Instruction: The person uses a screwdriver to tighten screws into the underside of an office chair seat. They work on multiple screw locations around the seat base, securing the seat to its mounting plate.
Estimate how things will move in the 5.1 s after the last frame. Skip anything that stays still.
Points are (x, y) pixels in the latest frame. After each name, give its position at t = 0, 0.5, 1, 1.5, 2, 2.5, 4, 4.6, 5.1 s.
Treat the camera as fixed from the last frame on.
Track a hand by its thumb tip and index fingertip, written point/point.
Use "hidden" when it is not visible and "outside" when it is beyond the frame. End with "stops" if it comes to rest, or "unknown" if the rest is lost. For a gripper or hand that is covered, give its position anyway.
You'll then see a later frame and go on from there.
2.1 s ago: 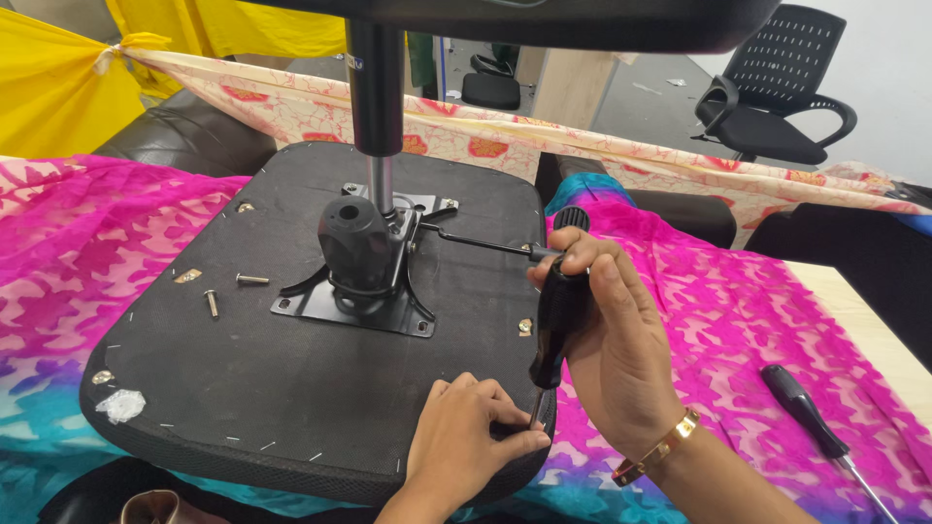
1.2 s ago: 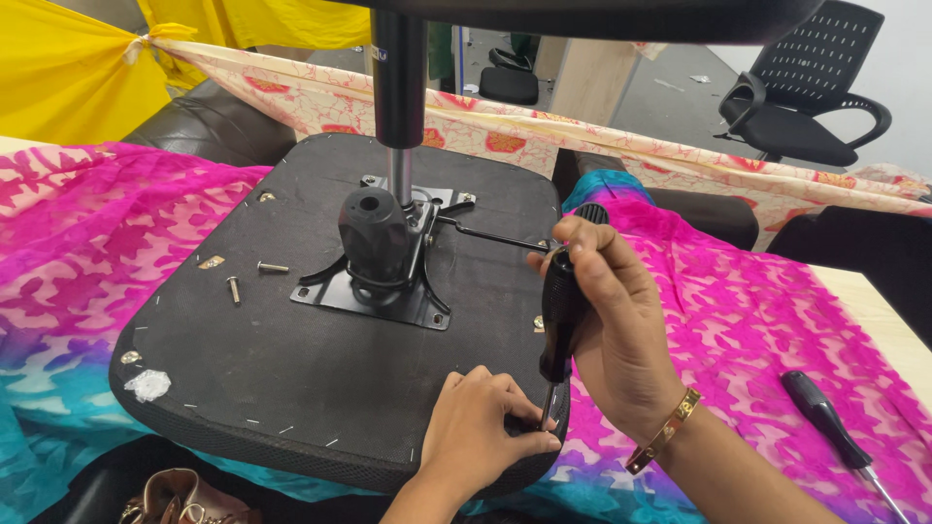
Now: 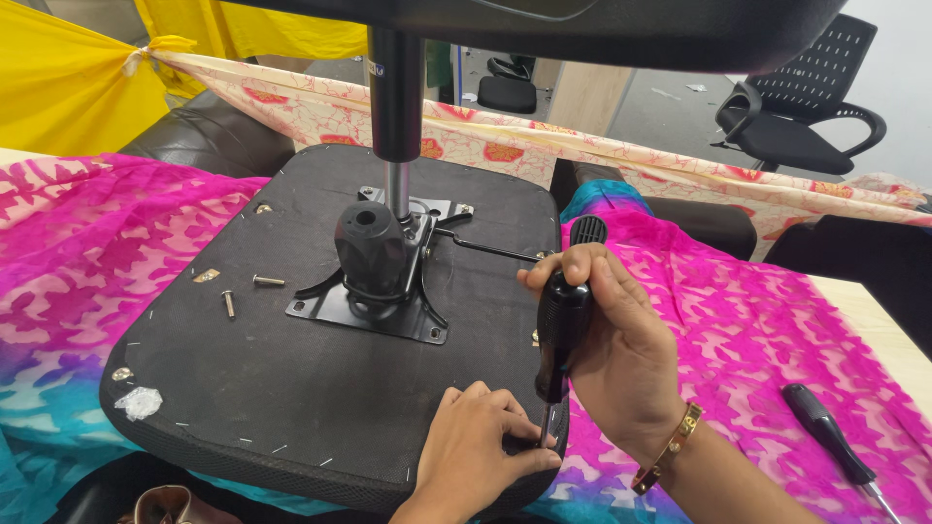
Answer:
black-handled screwdriver: (559, 344) (570, 337) (566, 352) (576, 346) (586, 339) (576, 337) (560, 336) (557, 338) (565, 345)
right hand: (604, 261)/(574, 282) (615, 251)/(583, 260) (613, 255)/(580, 290) (616, 259)/(592, 281) (641, 247)/(598, 278) (635, 248)/(597, 276) (587, 266)/(566, 272) (610, 244)/(582, 285) (616, 245)/(587, 286)

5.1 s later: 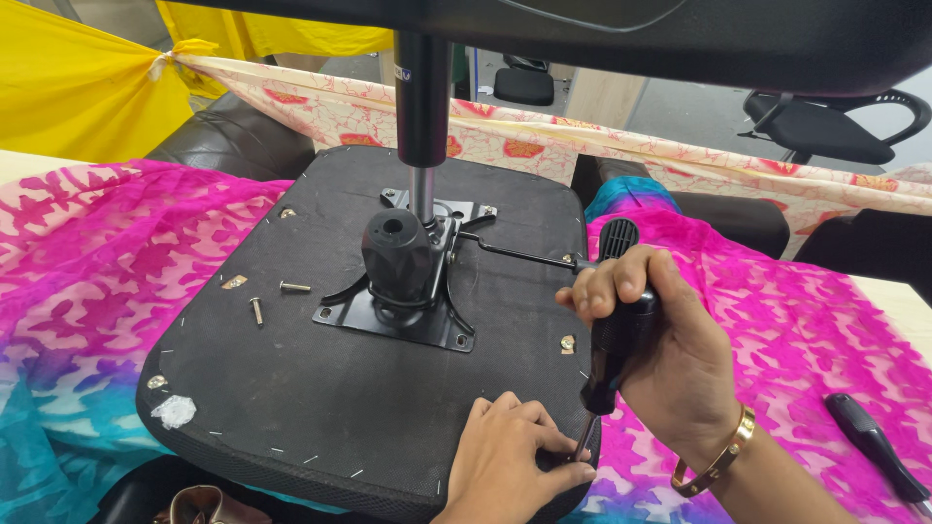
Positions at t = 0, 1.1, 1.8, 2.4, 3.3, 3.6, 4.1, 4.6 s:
black-handled screwdriver: (612, 361) (611, 353) (616, 352) (613, 354) (633, 366) (622, 361) stops
right hand: (665, 256)/(634, 299) (666, 273)/(624, 289) (681, 260)/(631, 284) (671, 266)/(627, 286) (713, 261)/(676, 323) (666, 273)/(643, 282) (664, 271)/(634, 297) (647, 276)/(632, 291)

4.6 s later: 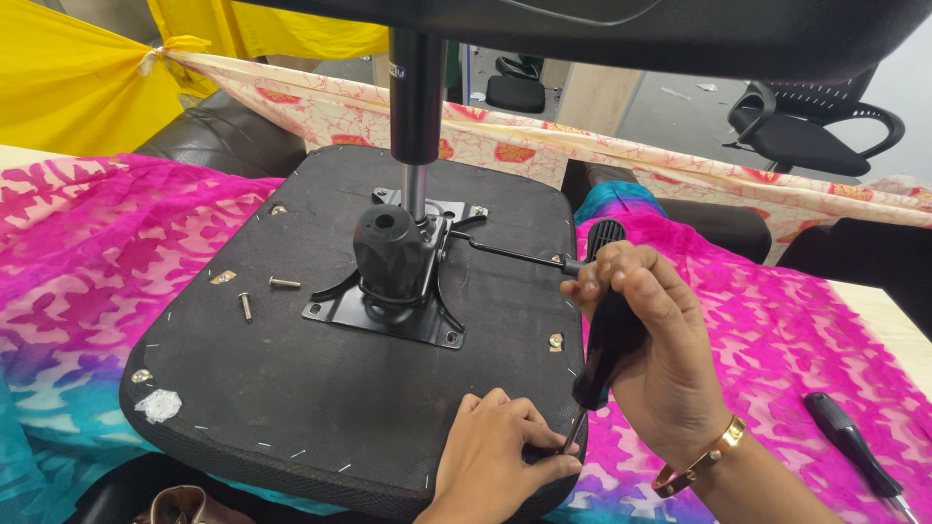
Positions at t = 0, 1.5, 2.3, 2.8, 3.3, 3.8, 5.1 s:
right hand: (636, 272)/(621, 286) (654, 263)/(609, 278) (665, 247)/(620, 278) (652, 255)/(616, 283) (646, 255)/(618, 277) (645, 260)/(623, 283) (624, 270)/(612, 274)

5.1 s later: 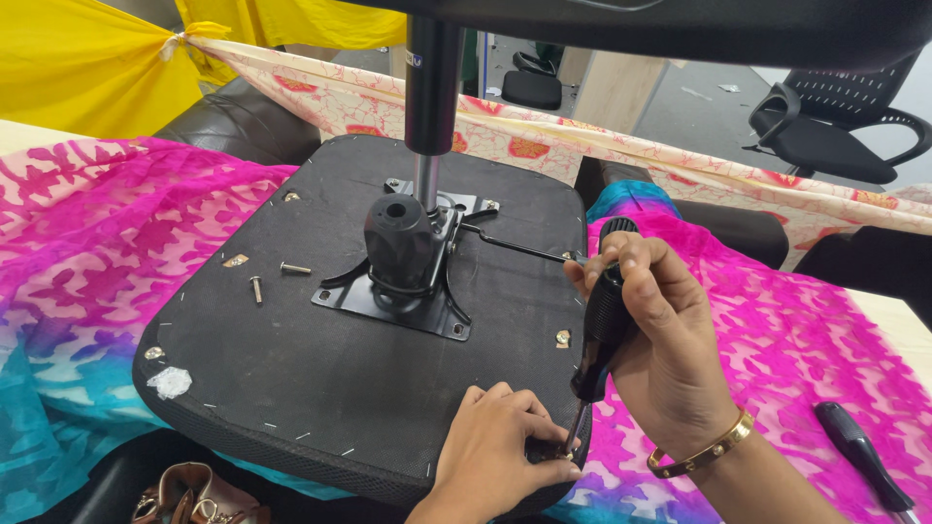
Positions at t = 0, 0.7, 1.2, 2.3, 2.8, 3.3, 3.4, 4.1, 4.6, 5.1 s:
black-handled screwdriver: (600, 345) (611, 346) (625, 372) (630, 357) (627, 366) (616, 360) (619, 362) (614, 354) (628, 361) (612, 352)
right hand: (632, 263)/(620, 268) (680, 255)/(637, 274) (672, 262)/(684, 345) (705, 252)/(666, 306) (692, 245)/(664, 317) (661, 249)/(642, 302) (677, 240)/(652, 306) (644, 254)/(651, 182) (723, 246)/(671, 284) (677, 243)/(645, 280)

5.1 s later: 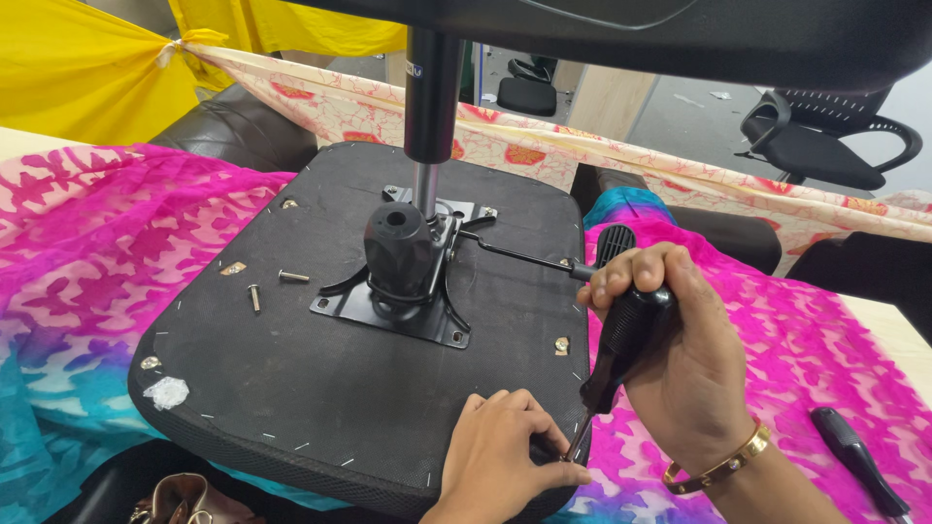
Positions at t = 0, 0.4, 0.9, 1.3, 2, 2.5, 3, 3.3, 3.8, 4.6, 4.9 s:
black-handled screwdriver: (619, 361) (620, 352) (614, 359) (616, 345) (627, 346) (627, 360) (629, 360) (648, 358) (660, 357) (697, 344) (704, 344)
left hand: (593, 485)/(557, 457) (583, 478)/(568, 454) (582, 475)/(567, 454) (584, 478)/(561, 454) (582, 478)/(562, 458) (588, 480)/(562, 458) (599, 478)/(563, 457) (602, 488)/(584, 460) (578, 471)/(571, 452) (587, 490)/(572, 466) (594, 482)/(575, 461)
right hand: (684, 252)/(652, 289) (656, 262)/(640, 286) (681, 233)/(652, 303) (681, 250)/(645, 273) (715, 254)/(662, 271) (706, 248)/(676, 294) (715, 264)/(669, 307) (724, 252)/(687, 303) (708, 280)/(662, 304) (737, 275)/(688, 302) (755, 261)/(696, 290)

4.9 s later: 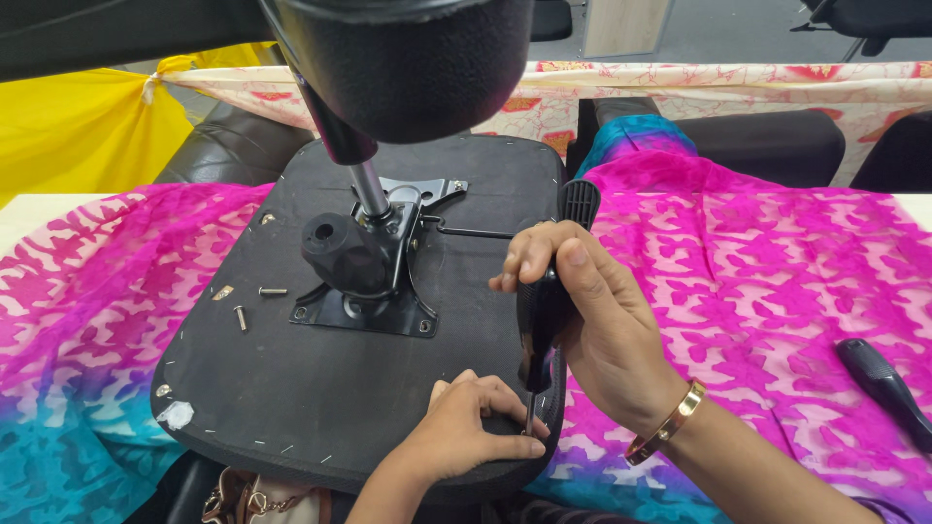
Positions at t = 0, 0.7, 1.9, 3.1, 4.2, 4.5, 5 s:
black-handled screwdriver: (537, 335) (509, 342) (480, 353) (504, 342) (490, 327) (480, 327) (468, 335)
small silver screw: hidden hidden (544, 450) (527, 442) stops
left hand: (537, 454)/(525, 435) (529, 453)/(529, 434) (539, 462)/(542, 442) (526, 452)/(526, 438) (523, 452)/(526, 429) (523, 455)/(521, 436) (523, 454)/(521, 439)
right hand: (578, 241)/(532, 279) (528, 267)/(510, 275) (504, 264)/(484, 294) (559, 271)/(535, 278) (534, 251)/(517, 261) (518, 250)/(501, 261) (495, 274)/(491, 264)

